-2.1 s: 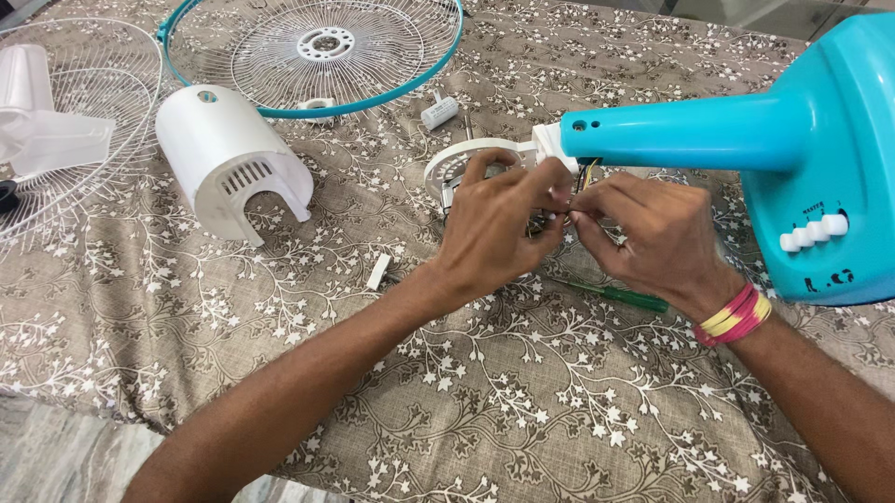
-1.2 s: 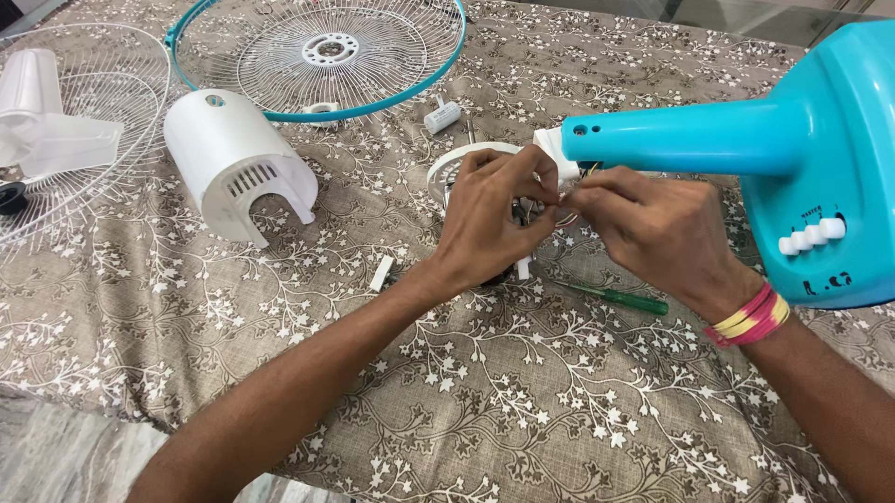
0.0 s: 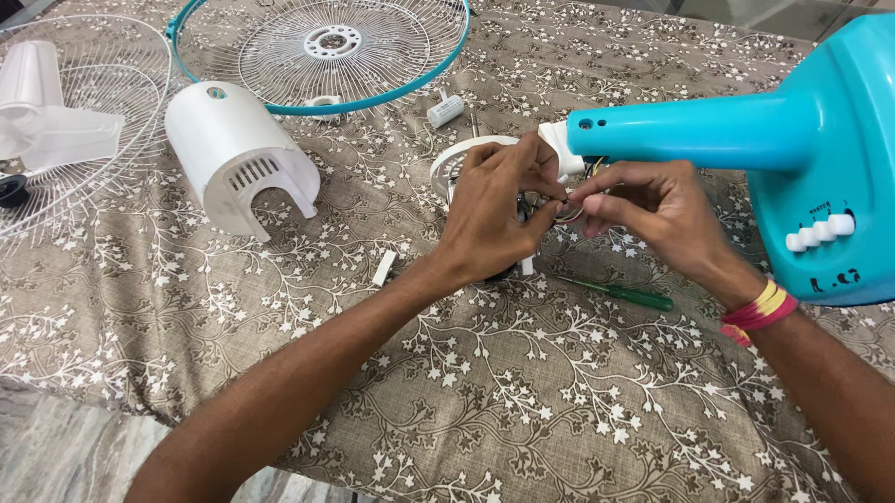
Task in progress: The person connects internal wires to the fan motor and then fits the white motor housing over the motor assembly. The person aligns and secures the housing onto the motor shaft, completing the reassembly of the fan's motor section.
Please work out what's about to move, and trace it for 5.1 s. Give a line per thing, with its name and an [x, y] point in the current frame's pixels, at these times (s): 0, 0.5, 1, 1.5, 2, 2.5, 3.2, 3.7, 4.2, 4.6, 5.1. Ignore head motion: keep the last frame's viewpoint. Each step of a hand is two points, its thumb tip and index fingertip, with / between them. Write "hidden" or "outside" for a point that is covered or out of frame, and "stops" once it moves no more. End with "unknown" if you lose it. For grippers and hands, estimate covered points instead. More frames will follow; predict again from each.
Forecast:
left hand: [549, 208]/[548, 164] [552, 212]/[555, 178] [552, 214]/[556, 181] [551, 214]/[554, 183] [549, 205]/[543, 170] [548, 204]/[547, 158] [553, 213]/[551, 183] [562, 211]/[569, 195] [555, 211]/[554, 185] [557, 210]/[563, 189] [566, 208]/[567, 185]
right hand: [591, 205]/[578, 199] [588, 204]/[579, 203] [582, 205]/[575, 200] [580, 203]/[575, 205] [583, 199]/[571, 206] [577, 212]/[573, 187] [574, 206]/[586, 195] [583, 203]/[579, 220] [589, 210]/[596, 190] [579, 211]/[585, 207] [583, 202]/[575, 218]

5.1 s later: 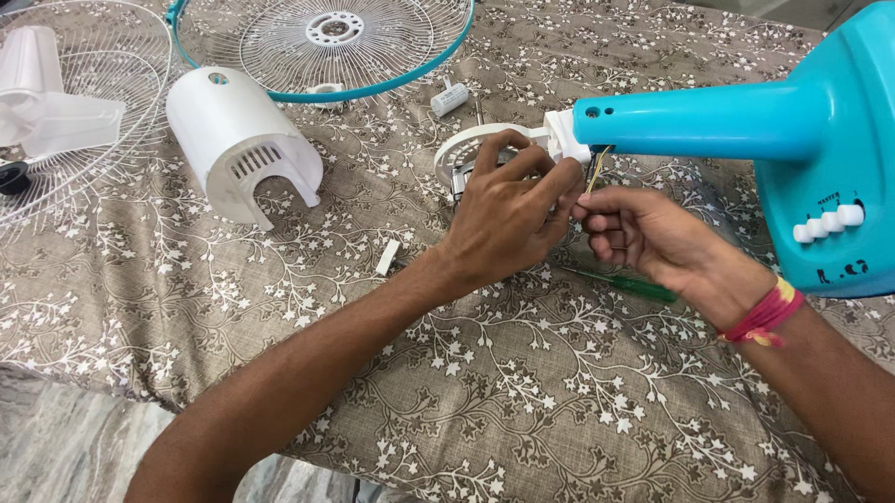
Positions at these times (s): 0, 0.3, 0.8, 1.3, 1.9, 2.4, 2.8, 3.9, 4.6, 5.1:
right hand: [588, 195]/[579, 211] [610, 178]/[609, 171] [589, 208]/[585, 194] [592, 196]/[585, 211] [577, 203]/[584, 182] [580, 202]/[586, 192] [593, 196]/[587, 213] [590, 199]/[581, 208] [579, 209]/[590, 189] [586, 204]/[589, 197]

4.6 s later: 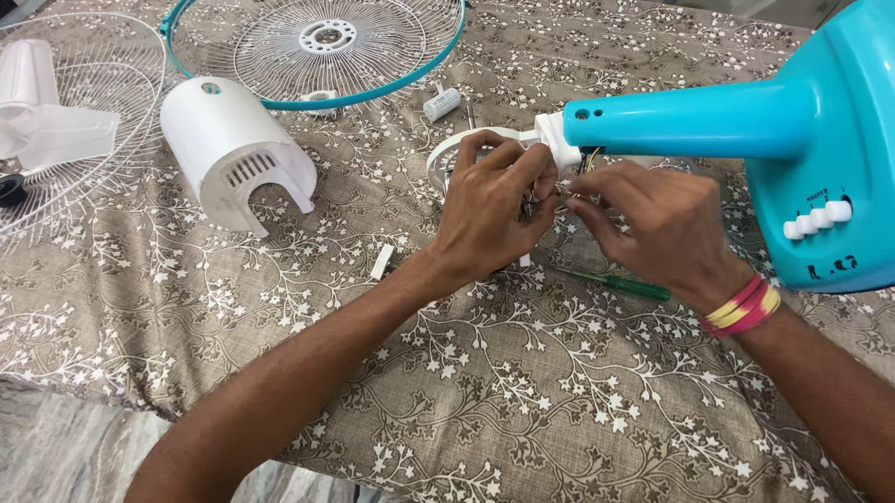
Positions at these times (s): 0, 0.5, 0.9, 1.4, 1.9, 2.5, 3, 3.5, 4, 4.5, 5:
turquoise table fan body with motor: [743, 120] [743, 120] [743, 120] [743, 120] [743, 120] [743, 120] [743, 120] [743, 120] [748, 117] [751, 113] [767, 128]
left hand: [548, 202]/[544, 182] [564, 198]/[565, 181] [566, 196]/[572, 174] [553, 199]/[555, 191] [566, 198]/[569, 185] [545, 196]/[548, 183] [555, 199]/[562, 178] [549, 167]/[532, 147] [530, 194]/[503, 166] [521, 283]/[476, 172] [499, 259]/[492, 158]
right hand: [569, 208]/[579, 188] [575, 202]/[579, 196] [591, 185]/[576, 223] [571, 210]/[577, 193] [581, 198]/[571, 210] [566, 207]/[574, 190] [569, 207]/[570, 196] [597, 170]/[603, 143] [619, 176]/[618, 100] [628, 171]/[628, 93] [654, 166]/[648, 97]

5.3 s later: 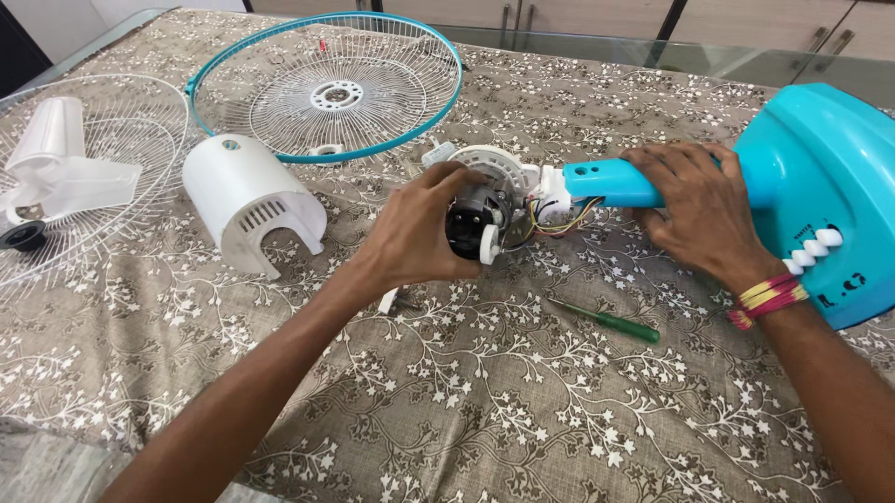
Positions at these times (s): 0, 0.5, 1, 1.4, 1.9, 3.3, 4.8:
turquoise table fan body with motor: [733, 182] [739, 166] [718, 144] [725, 148] [700, 166] [697, 168] [702, 160]
white plastic motor housing: [253, 203] [253, 203] [253, 203] [253, 203] [253, 203] [253, 203] [351, 154]
left hand: [478, 268]/[478, 175] [480, 220]/[464, 162] [492, 226]/[459, 142] [481, 213]/[443, 150] [478, 230]/[454, 161] [393, 200]/[400, 156] [324, 172]/[323, 134]
right hand: [635, 215]/[627, 152] [622, 208]/[617, 150] [622, 182]/[613, 138] [620, 201]/[617, 127] [560, 231]/[549, 141] [505, 237]/[486, 168] [503, 211]/[490, 141]

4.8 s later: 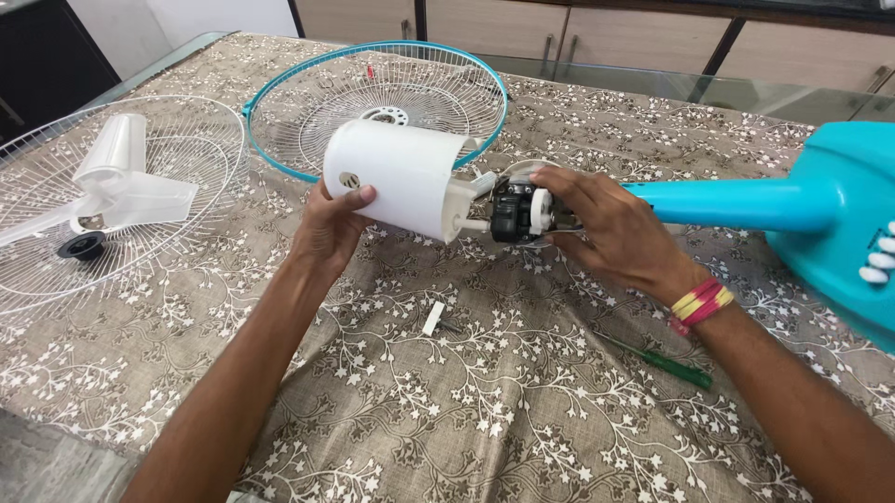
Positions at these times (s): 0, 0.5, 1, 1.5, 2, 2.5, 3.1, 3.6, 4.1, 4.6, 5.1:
turquoise table fan body with motor: [766, 204] [761, 200] [760, 202] [764, 215] [784, 224] [788, 229] [792, 231] [797, 215] [832, 192] [846, 230] [838, 271]
white plastic motor housing: [396, 177] [415, 198] [416, 202] [375, 166] [375, 167] [377, 163] [391, 161] [397, 155] [395, 152] [419, 165] [423, 191]
left hand: [370, 195]/[368, 156] [380, 203]/[359, 165] [377, 215]/[368, 164] [326, 187]/[336, 160] [341, 189]/[344, 164] [319, 178]/[338, 164] [332, 175]/[373, 182] [344, 178]/[362, 178] [336, 178]/[379, 168] [365, 175]/[389, 177] [361, 187]/[376, 189]
right hand: [546, 242]/[538, 172] [538, 239]/[536, 164] [539, 242]/[538, 164] [546, 256]/[541, 184] [547, 285]/[524, 235] [557, 185]/[559, 172] [516, 196]/[527, 188] [511, 200]/[548, 210] [540, 220]/[566, 150] [587, 284]/[613, 229] [595, 325]/[624, 290]

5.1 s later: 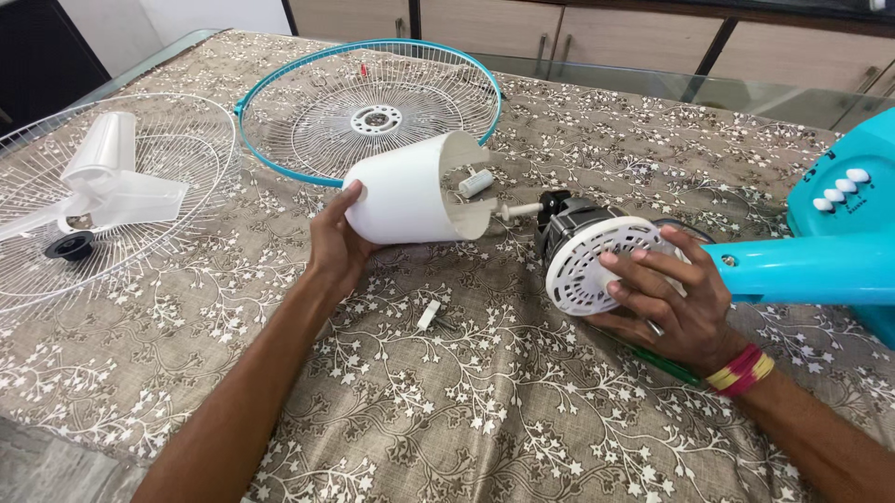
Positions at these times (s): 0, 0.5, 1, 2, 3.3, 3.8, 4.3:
turquoise table fan body with motor: [825, 270] [821, 266] [811, 271] [805, 275] [783, 269] [784, 244] [831, 166]
white plastic motor housing: [417, 190] [457, 208] [474, 219] [504, 236] [523, 258] [505, 256] [523, 256]
left hand: [353, 185]/[369, 188] [391, 195]/[406, 185] [411, 198]/[414, 181] [479, 246]/[439, 195] [468, 273]/[469, 206] [469, 257]/[464, 209] [491, 305]/[489, 238]
right hand: [587, 323]/[615, 289] [585, 327]/[612, 298] [575, 340]/[605, 313] [568, 344]/[596, 320] [555, 360]/[576, 331] [553, 350]/[575, 298] [587, 286]/[577, 183]

